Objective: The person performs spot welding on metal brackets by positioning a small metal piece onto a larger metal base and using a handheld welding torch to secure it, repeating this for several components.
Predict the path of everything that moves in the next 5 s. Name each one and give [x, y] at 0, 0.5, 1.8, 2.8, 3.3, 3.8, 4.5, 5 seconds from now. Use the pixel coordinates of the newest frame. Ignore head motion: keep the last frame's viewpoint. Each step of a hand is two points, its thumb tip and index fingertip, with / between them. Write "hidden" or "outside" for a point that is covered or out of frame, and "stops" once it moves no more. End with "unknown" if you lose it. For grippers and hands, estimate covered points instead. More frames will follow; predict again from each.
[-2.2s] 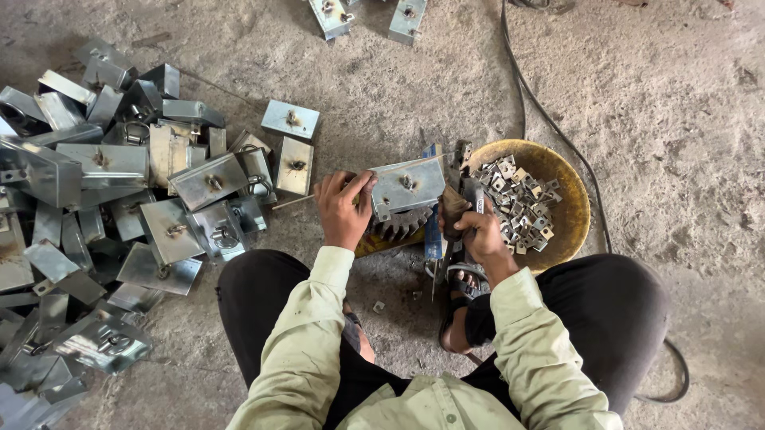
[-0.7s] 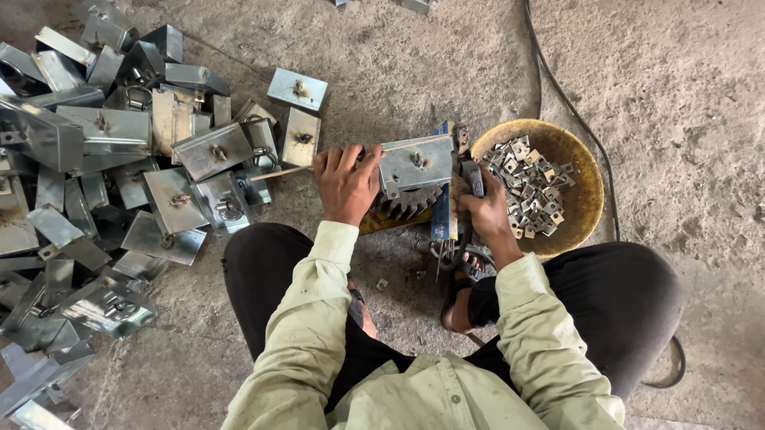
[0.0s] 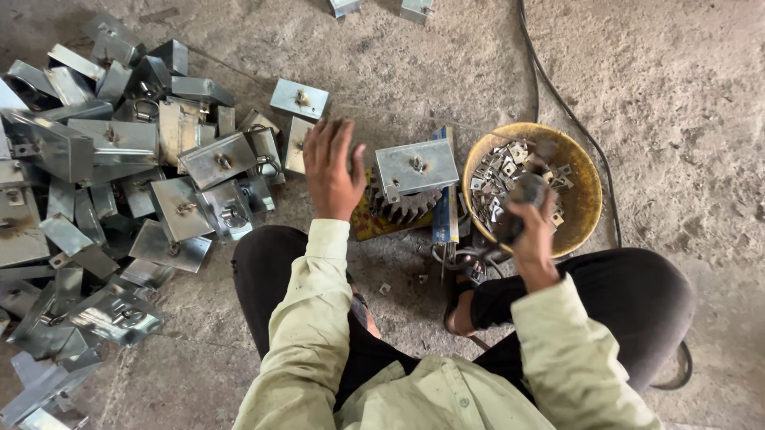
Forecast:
black welding electrode holder: [521, 207] [527, 244] [578, 236] [504, 242] [529, 233] [474, 259] [502, 252] [504, 256]
thin welding rod: [430, 168] [494, 177] [564, 170] [461, 172] [481, 169] [437, 201] [460, 192] [460, 195]
galvanized metal box with latch: [417, 167] [417, 163] [428, 186] [379, 149] [384, 149] [381, 153] [386, 159] [384, 162]
left hand: [360, 142]/[348, 120] [376, 145]/[369, 140] [401, 171]/[399, 181] [382, 179]/[382, 174] [388, 181]/[388, 178] [386, 188]/[385, 185] stops
right hand: [510, 208]/[532, 179] [497, 261]/[553, 230] [537, 253]/[600, 240] [488, 265]/[530, 221] [508, 249]/[549, 223] [468, 286]/[487, 240] [490, 278]/[523, 232] [490, 279]/[521, 237]

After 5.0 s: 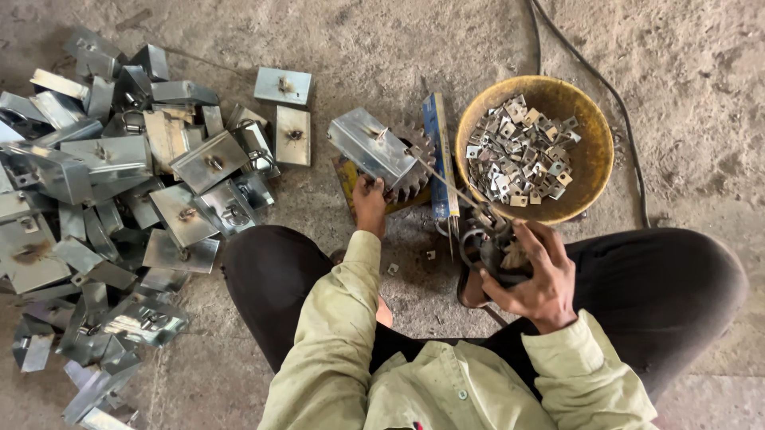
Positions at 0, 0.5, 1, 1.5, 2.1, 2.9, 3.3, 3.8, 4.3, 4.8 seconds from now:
black welding electrode holder: [498, 242] [501, 241] [502, 239] [506, 238] [511, 233] [508, 230] [510, 230] [577, 214] [645, 200] [633, 189]
thin welding rod: [445, 182] [449, 180] [452, 182] [455, 181] [458, 176] [461, 179] [461, 180] [515, 121] [624, 104] [600, 98]
galvanized metal box with latch: [373, 146] [373, 145] [373, 144] [372, 148] [374, 144] [373, 143] [371, 142] [405, 141] stops
left hand: [378, 177]/[379, 174] [378, 179]/[379, 177] [381, 178]/[380, 176] [382, 179]/[379, 175] [378, 178]/[377, 172] [380, 177]/[379, 173] [381, 179]/[380, 176] [415, 169]/[421, 171] [495, 172]/[490, 164] [491, 182]/[499, 168]
right hand: [487, 268]/[515, 222] [489, 268]/[520, 220] [491, 268]/[522, 219] [494, 269]/[526, 215] [495, 264]/[534, 213] [496, 266]/[530, 214] [496, 264]/[532, 213] [538, 240]/[618, 203] [588, 213]/[672, 202] [579, 205]/[656, 190]

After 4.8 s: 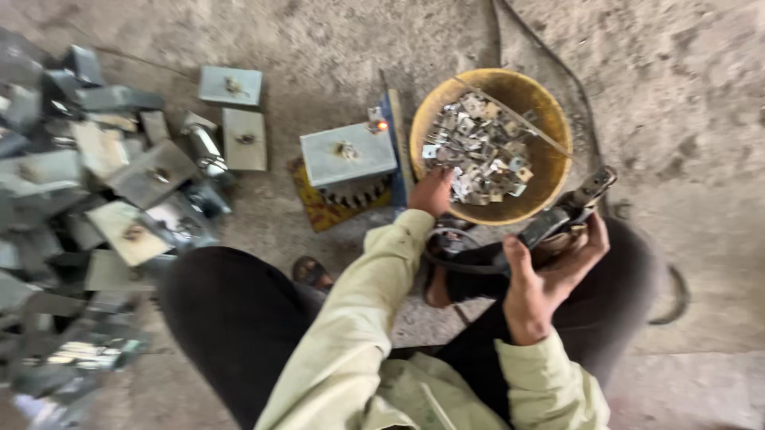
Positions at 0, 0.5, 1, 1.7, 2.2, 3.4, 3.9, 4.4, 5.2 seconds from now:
black welding electrode holder: [562, 215] [531, 213] [507, 221] [428, 249] [417, 281] [429, 288] [423, 286] [427, 281] [454, 273]
thin welding rod: [520, 118] [487, 121] [463, 149] [395, 193] [356, 219] [363, 229] [360, 230] [366, 229] [408, 212]
small metal tab with hole: hidden hidden [415, 187] [323, 196] stops
left hand: [444, 186]/[452, 171] [452, 196]/[453, 192] [414, 189]/[415, 181] [325, 202]/[329, 206] [323, 202]/[321, 203] [319, 203]/[319, 203] [320, 203]/[322, 205] [325, 200]/[322, 199] [324, 200]/[321, 197]
right hand: [508, 236]/[586, 214] [482, 235]/[557, 205] [462, 250]/[543, 212] [413, 266]/[447, 224] [408, 306]/[430, 256] [415, 309]/[407, 320] [412, 312]/[401, 324] [407, 310]/[432, 263] [426, 300]/[456, 251]

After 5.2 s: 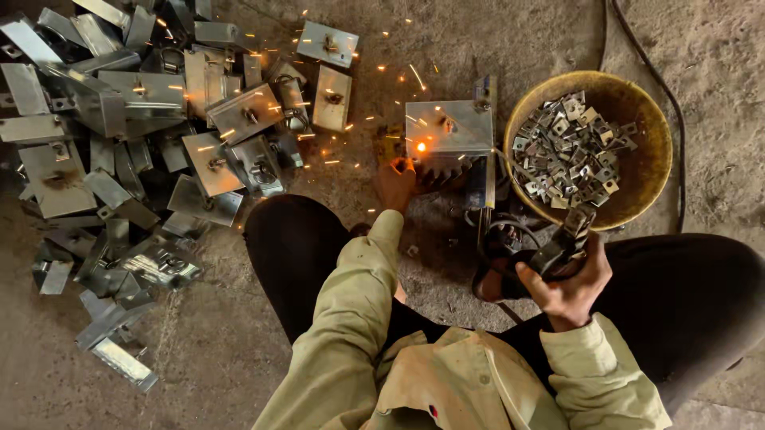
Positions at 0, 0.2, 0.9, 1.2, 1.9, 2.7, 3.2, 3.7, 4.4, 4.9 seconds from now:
black welding electrode holder: [562, 245] [568, 242] [601, 231] [603, 234] [550, 244] [538, 243] [546, 243] [551, 238] [546, 242] [590, 231]
thin welding rod: [530, 177] [539, 170] [568, 147] [579, 145] [507, 176] [501, 182] [507, 178] [509, 163] [510, 179] [554, 142]
galvanized metal box with latch: [448, 128] [448, 128] [439, 148] [448, 159] [412, 127] [414, 128] [413, 129] [411, 127] [411, 127] [401, 132]
small metal tab with hole: [483, 92] [483, 92] [455, 102] [443, 113] [374, 103] hidden hidden [375, 103] hidden hidden
small metal tab with hole: [414, 160] [414, 163] [426, 191] [460, 207] hidden hidden hidden hidden hidden hidden
left hand: [410, 162]/[406, 160] [409, 162]/[403, 162] [384, 135]/[390, 147] [413, 166]/[421, 170] [407, 157]/[408, 156] [405, 159]/[405, 152] [406, 159]/[407, 153] [405, 156]/[406, 151] [406, 161]/[407, 157] [394, 161]/[395, 156]
right hand: [526, 265]/[568, 226] [531, 257]/[577, 220] [556, 248]/[603, 218] [563, 246]/[613, 213] [522, 268]/[569, 214] [514, 267]/[557, 223] [519, 265]/[565, 214] [523, 262]/[570, 210] [518, 269]/[561, 229] [547, 246]/[599, 216]

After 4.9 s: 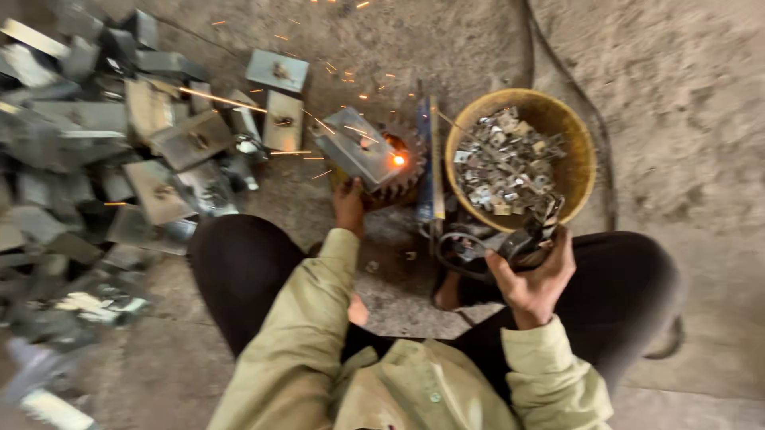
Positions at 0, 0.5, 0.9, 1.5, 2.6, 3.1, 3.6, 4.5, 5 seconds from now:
black welding electrode holder: [530, 235] [551, 229] [564, 234] [507, 235] hidden hidden hidden [526, 206] [499, 202]
thin welding rod: [490, 153] [526, 147] [514, 154] [487, 128] hidden hidden [454, 110] [454, 116] [441, 118]
galvanized metal box with latch: [361, 148] [363, 151] outside outside outside hidden hidden hidden hidden
galvanized metal box with latch: [159, 192] [159, 192] [159, 192] [159, 192] [159, 192] [159, 192] [159, 192] [159, 192] [231, 205]
galvanized metal box with latch: [207, 190] [207, 190] [207, 190] [207, 190] [193, 203] [205, 195] [216, 205] [281, 288] [287, 289]
left hand: [357, 177]/[357, 172] [367, 173]/[360, 162] outside [234, 253]/[200, 243] [235, 226]/[228, 219] [262, 225]/[242, 215] [257, 218]/[255, 217] [285, 290]/[281, 287] [256, 210]/[238, 208]
right hand: [492, 252]/[537, 220] [516, 239]/[557, 219] [528, 247]/[567, 218] [495, 223]/[505, 197] unknown

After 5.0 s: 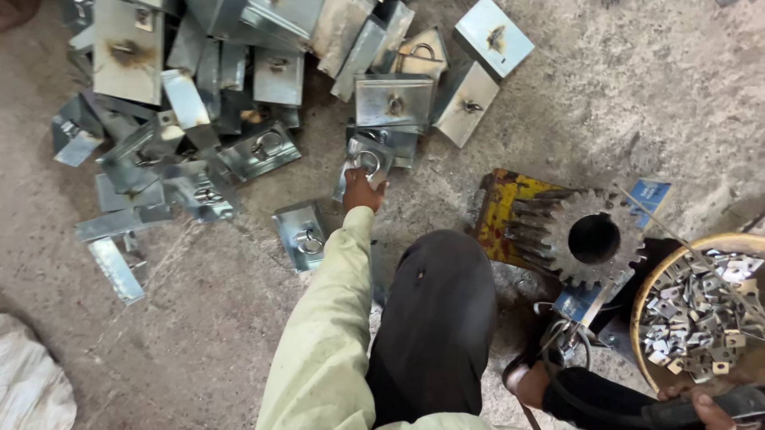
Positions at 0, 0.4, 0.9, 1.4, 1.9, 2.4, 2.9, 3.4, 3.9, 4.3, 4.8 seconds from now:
black welding electrode holder: [705, 408] [718, 426] outside outside outside outside outside outside outside outside outside
thin welding rod: [693, 251] [715, 279] [749, 318] outside outside outside outside outside outside outside outside
galvanized metal box with latch: [365, 166] [364, 174] [328, 201] [565, 179] [587, 249] [604, 250] stops
small metal tab with hole: hidden hidden hidden hidden hidden hidden hidden [629, 344] [546, 277] [527, 232] [540, 231]
left hand: [383, 182]/[365, 168] [382, 190]/[372, 169] [350, 235]/[335, 207] [588, 234]/[576, 204] [573, 259]/[552, 220] [665, 345]/[683, 329] [649, 288]/[652, 276] [634, 351]/[632, 340] [546, 277]/[544, 270] [512, 217]/[512, 212] [531, 239]/[529, 236]
right hand: [686, 360]/[650, 357] [675, 383]/[634, 381] outside outside outside outside outside outside outside outside outside

